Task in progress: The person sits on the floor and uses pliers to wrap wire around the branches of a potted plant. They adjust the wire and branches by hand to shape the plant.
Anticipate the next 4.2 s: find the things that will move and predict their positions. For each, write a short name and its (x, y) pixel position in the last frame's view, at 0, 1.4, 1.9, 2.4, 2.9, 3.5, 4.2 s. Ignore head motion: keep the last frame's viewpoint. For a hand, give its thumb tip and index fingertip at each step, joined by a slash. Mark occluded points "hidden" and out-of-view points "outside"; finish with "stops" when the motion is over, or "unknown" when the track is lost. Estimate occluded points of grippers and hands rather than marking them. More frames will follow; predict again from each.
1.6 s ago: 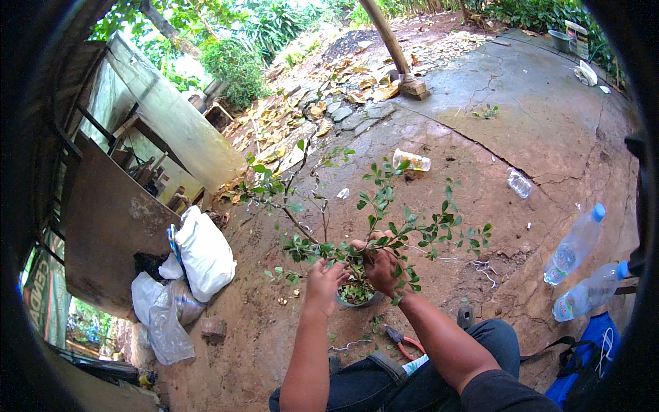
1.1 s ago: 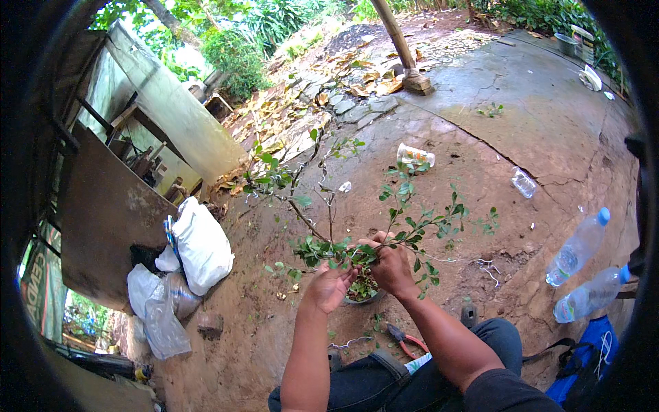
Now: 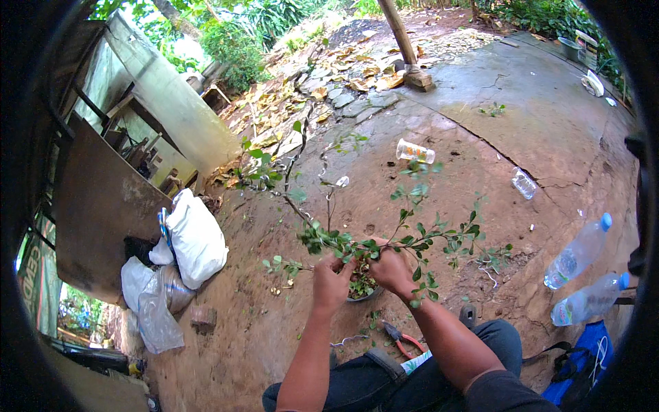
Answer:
small potted bonsai plant: (347, 241) (349, 241) (347, 242) (345, 240) (340, 236) (336, 220) (334, 228)
left hand: (354, 261)/(351, 255) (350, 255)/(352, 243) (351, 256)/(354, 247) (352, 257)/(351, 250) (351, 249)/(349, 240) (361, 245)/(372, 239) (367, 243)/(368, 236)
right hand: (362, 255)/(363, 246) (373, 262)/(374, 260) (375, 265)/(378, 263) (369, 264)/(369, 263) (369, 259)/(370, 261) (387, 273)/(389, 270) (380, 259)/(387, 258)

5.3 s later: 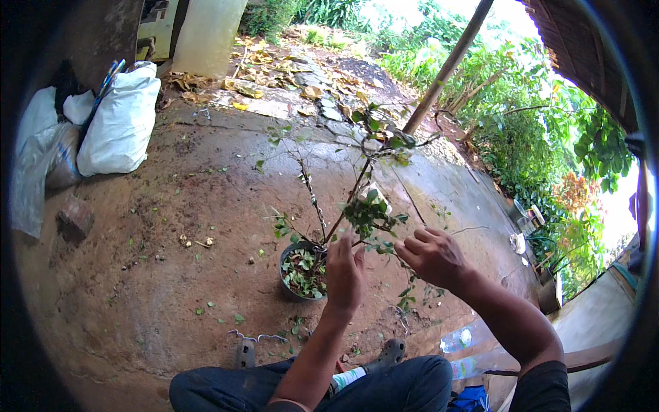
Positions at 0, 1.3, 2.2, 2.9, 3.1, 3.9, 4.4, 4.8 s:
small potted bonsai plant: (342, 221) (337, 230) (340, 233) (335, 236) (335, 239) (338, 229) stops
piece of silver wire: (394, 237) hidden hidden (377, 260) (356, 284) (366, 263) (372, 249) (357, 299)
left hand: (362, 249)/(351, 231) (371, 262)/(362, 264) (359, 256)/(358, 254) (345, 264)/(351, 258) (346, 263)/(351, 255) (359, 268)/(362, 257) stops
right hand: (407, 258)/(401, 247) (392, 259)/(390, 252) (369, 247)/(368, 260) (387, 267)/(379, 271) (356, 295)/(350, 299) (412, 286)/(415, 286) (380, 245)/(377, 254) (354, 315)/(342, 317)

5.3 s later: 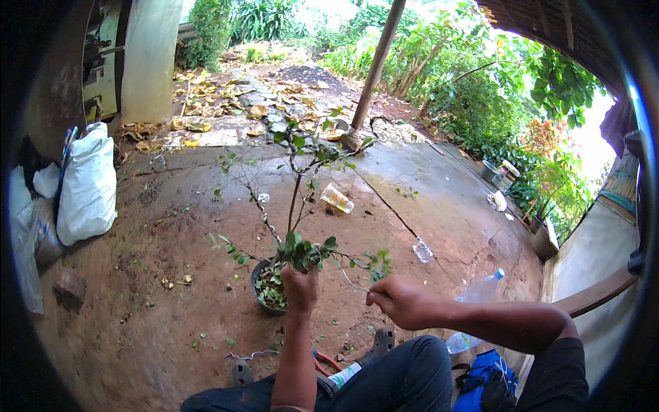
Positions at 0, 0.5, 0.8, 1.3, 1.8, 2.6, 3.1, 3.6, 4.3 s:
piece of silver wire: (351, 282) (343, 289) (340, 295) (340, 285) (352, 252) (346, 282) (342, 302) (343, 299) (337, 268)
left hand: (318, 260)/(309, 251) (314, 263)/(330, 254) (310, 264)/(320, 255) (310, 268)/(316, 262) (311, 267)/(310, 260) (316, 268)/(324, 260) (330, 268)/(331, 259) (334, 267)/(337, 263) (312, 259)/(332, 253)
right hand: (371, 299)/(370, 303) (369, 320)/(371, 312) (358, 331)/(368, 322) (384, 300)/(385, 300) (366, 241)/(366, 244) (355, 308)/(350, 303) (336, 333)/(335, 333) (343, 337)/(349, 335) (360, 292)/(361, 289)

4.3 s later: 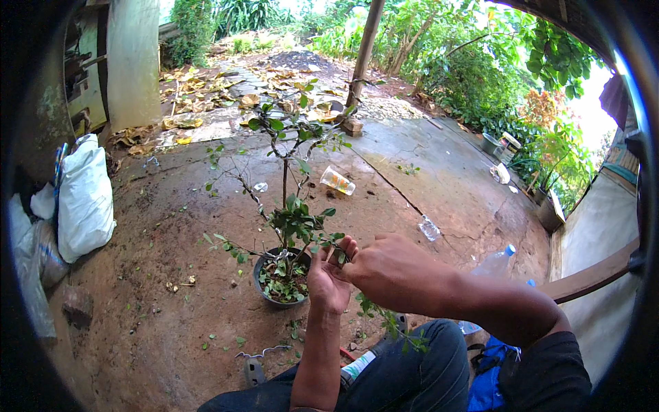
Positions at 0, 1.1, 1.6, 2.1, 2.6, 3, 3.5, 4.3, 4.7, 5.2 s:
small potted bonsai plant: (290, 222) (288, 224) (291, 224) (289, 223) (289, 225) (287, 220) (290, 220) (298, 231) (305, 233) (296, 227)
piece of silver wire: (341, 257) (357, 252) (355, 239) (351, 234) (348, 237) (346, 233) (353, 247) (347, 240) (326, 243) (315, 274)
left hand: (315, 248)/(335, 240) (311, 245)/(327, 245) (336, 253)/(344, 252) (330, 254)/(340, 248) (322, 252)/(332, 248) (325, 251)/(336, 250) (330, 258)/(332, 260) (323, 263)/(332, 253) (320, 255)/(332, 248) (317, 245)/(321, 238)
right hand: (367, 282)/(368, 278) (376, 235)/(375, 239) (380, 222)/(365, 216) (377, 224)/(364, 211) (372, 234)/(360, 212) (372, 224)/(359, 210) (372, 231)/(368, 224) (359, 225)/(356, 220) (337, 245)/(330, 240) (320, 291)/(322, 291)

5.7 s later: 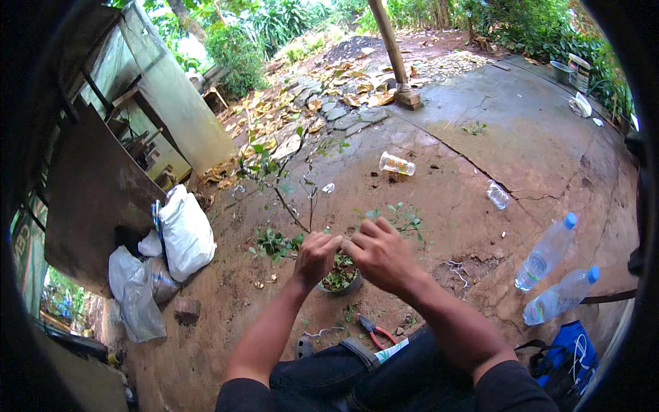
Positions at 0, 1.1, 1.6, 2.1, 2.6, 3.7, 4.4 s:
small potted bonsai plant: (324, 233) (323, 231) (324, 233) (311, 226) (321, 229) (321, 224) (328, 226)
piece of silver wire: hidden (342, 242) (343, 253) (348, 250) (353, 250) hidden hidden
left hand: (337, 246)/(339, 242) (331, 242)/(334, 236) (335, 238)/(335, 232) (343, 237)/(344, 228) (349, 241)/(345, 239) (341, 244)/(336, 239) (346, 244)/(345, 242)
right hand: (355, 255)/(354, 252) (348, 253)/(351, 265) (341, 268)/(345, 279) (348, 268)/(356, 269) (351, 263)/(355, 269) (344, 266)/(337, 251) (347, 232)/(351, 236)

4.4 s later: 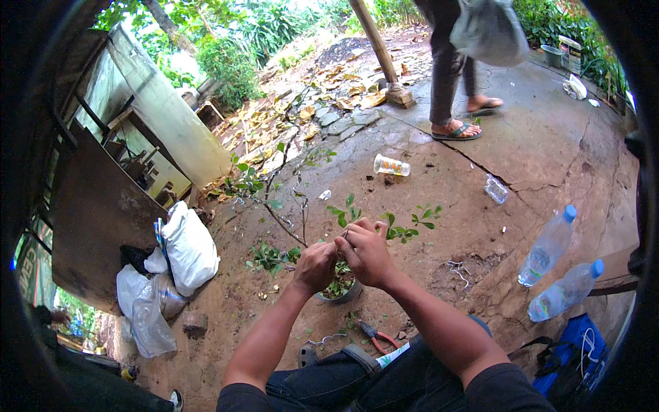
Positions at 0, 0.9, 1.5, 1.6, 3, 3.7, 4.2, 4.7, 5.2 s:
piece of silver wire: hidden (348, 236) (347, 231) (347, 231) hidden (343, 239) (340, 245) (339, 245) (331, 252)
left hand: (339, 253)/(338, 251) (343, 257)/(340, 254) (345, 262)/(343, 256) (345, 262)/(342, 256) (345, 254)/(343, 255) (347, 250)/(344, 249) (344, 250)/(336, 258) (339, 243)/(333, 250) (327, 237)/(322, 246)
right hand: (337, 242)/(342, 246) (348, 219)/(349, 231) (337, 240)/(345, 244) (337, 239)/(345, 244) (367, 212)/(365, 205) (351, 233)/(332, 235) (343, 229)/(335, 229) (348, 238)/(350, 227) (336, 264)/(342, 265)

